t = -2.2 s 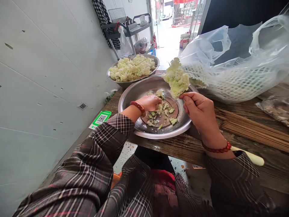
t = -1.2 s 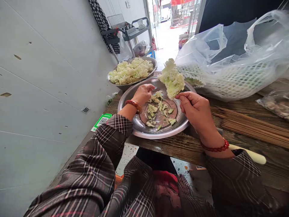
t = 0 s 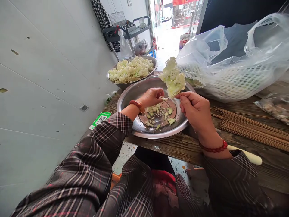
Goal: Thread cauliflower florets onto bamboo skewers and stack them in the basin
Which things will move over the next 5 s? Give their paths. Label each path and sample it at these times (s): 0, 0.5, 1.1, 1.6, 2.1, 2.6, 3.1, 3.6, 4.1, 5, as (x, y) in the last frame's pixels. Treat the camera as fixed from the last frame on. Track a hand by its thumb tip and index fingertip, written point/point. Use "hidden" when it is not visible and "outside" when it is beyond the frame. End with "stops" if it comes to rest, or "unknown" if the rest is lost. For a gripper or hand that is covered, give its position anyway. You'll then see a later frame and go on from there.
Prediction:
bamboo skewer full of cauliflower: (173, 78) (173, 78) (174, 79) (174, 79) (172, 78) (161, 88) stops
small cauliflower piece: hidden hidden hidden hidden (156, 75) (148, 73) (147, 74) (148, 74) (146, 74) (149, 76)
left hand: (160, 100)/(163, 99) (164, 114)/(169, 117) (156, 112)/(162, 112) (150, 118)/(150, 121) (156, 73)/(154, 72) (148, 73)/(148, 71) (148, 75)/(147, 71) (148, 75)/(146, 73) (146, 75)/(145, 75) (150, 80)/(150, 78)
right hand: (180, 97)/(175, 99) (180, 97)/(176, 99) (180, 97)/(175, 99) (181, 97)/(176, 99) (180, 95)/(175, 99) (173, 101)/(171, 104) (174, 101)/(171, 106) (175, 101)/(171, 105) (174, 102)/(172, 107) (174, 103)/(170, 106)

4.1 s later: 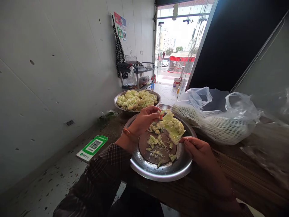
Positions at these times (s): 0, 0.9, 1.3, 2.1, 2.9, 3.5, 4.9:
bamboo skewer full of cauliflower: (173, 127) (173, 126) (172, 125) (171, 128) (159, 106) (139, 99) (141, 101)
left hand: (163, 114)/(161, 113) (165, 118)/(164, 116) (164, 110)/(166, 113) (167, 116)/(164, 119) (151, 125)/(150, 112) (145, 145)/(151, 134) (145, 143)/(150, 135)
right hand: (183, 140)/(178, 143) (182, 141)/(177, 142) (182, 140)/(177, 141) (179, 142)/(176, 142) (171, 113)/(171, 114) (140, 100)/(143, 98) (145, 101)/(146, 100)

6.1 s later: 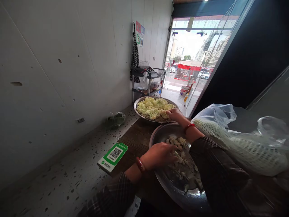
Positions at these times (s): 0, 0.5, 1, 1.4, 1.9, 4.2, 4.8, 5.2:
thin bamboo skewer: hidden hidden hidden hidden hidden (282, 179) (221, 161) (234, 166)
left hand: (176, 159)/(179, 151) (178, 164)/(180, 154) (180, 164)/(180, 155) (178, 164)/(179, 153) (177, 158)/(178, 150) (210, 154)/(208, 147) (214, 148)/(211, 155) (189, 153)/(187, 152)
right hand: (167, 111)/(168, 117) (157, 101)/(156, 100) unknown

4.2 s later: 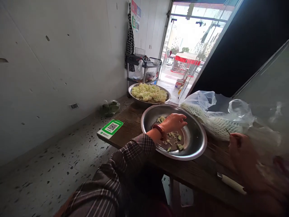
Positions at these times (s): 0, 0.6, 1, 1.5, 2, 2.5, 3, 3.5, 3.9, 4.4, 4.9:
thin bamboo skewer: (230, 136) (194, 126) (201, 129) (198, 127) (195, 123) (194, 123) (193, 122) (194, 119) (190, 122) stops
cauliflower floret with green stem: hidden hidden (176, 120) (174, 122) (186, 116) (187, 117) (185, 115) stops
left hand: (187, 123)/(187, 120) (189, 117)/(187, 121) (173, 126)/(171, 125) (175, 120)/(175, 120) (193, 115)/(190, 114) (192, 118)/(190, 113) (192, 115)/(185, 114) (190, 114)/(186, 111) (189, 116)/(185, 112) stops
right hand: (229, 137)/(227, 137) (190, 125)/(186, 123) (199, 113)/(196, 114) (195, 121)/(192, 121) (193, 123)/(188, 119) (194, 123)/(187, 119) (193, 124)/(187, 119) (194, 123)/(189, 118) (192, 125)/(185, 120) stops

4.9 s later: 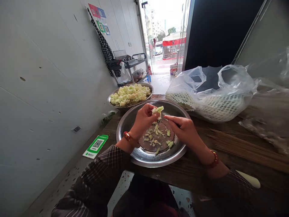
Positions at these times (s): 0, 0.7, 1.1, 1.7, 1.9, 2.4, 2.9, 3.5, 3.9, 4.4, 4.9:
thin bamboo skewer: (167, 119) (167, 118) (170, 116) (166, 119) (166, 122) (181, 129) (180, 126) (177, 123) (173, 122) (170, 122) (170, 121)
cauliflower floret with green stem: (158, 111) (161, 110) (165, 112) (157, 109) (159, 112) (172, 112) (171, 112) (170, 112) (168, 115) (165, 117) (165, 117)
pale cauliflower floret: hidden hidden hidden hidden hidden hidden hidden (157, 105) (161, 109) (159, 106) (161, 107)
left hand: (162, 114)/(157, 112) (167, 114)/(160, 112) (171, 117)/(165, 113) (159, 112)/(157, 109) (161, 114)/(158, 112) (163, 106)/(163, 104) (155, 118)/(158, 116) (157, 106)/(157, 101) (163, 105)/(164, 105) (155, 106)/(156, 103) (157, 107)/(157, 105)
right hand: (169, 122)/(162, 118) (169, 119)/(163, 116) (171, 117)/(165, 118) (167, 122)/(164, 121) (167, 123)/(162, 123) (174, 116)/(172, 119) (173, 116)/(171, 119) (172, 116)/(169, 119) (169, 118)/(168, 122) (167, 119)/(167, 124) (168, 120)/(166, 124)

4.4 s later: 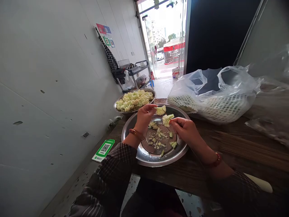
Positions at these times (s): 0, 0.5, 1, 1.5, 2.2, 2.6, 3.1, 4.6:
left hand: (158, 110)/(158, 108) (159, 111)/(159, 109) (157, 109)/(154, 110) (157, 110)/(155, 111) (159, 111)/(156, 112) (158, 111)/(155, 111) (162, 113)/(158, 115) (164, 110)/(163, 112)

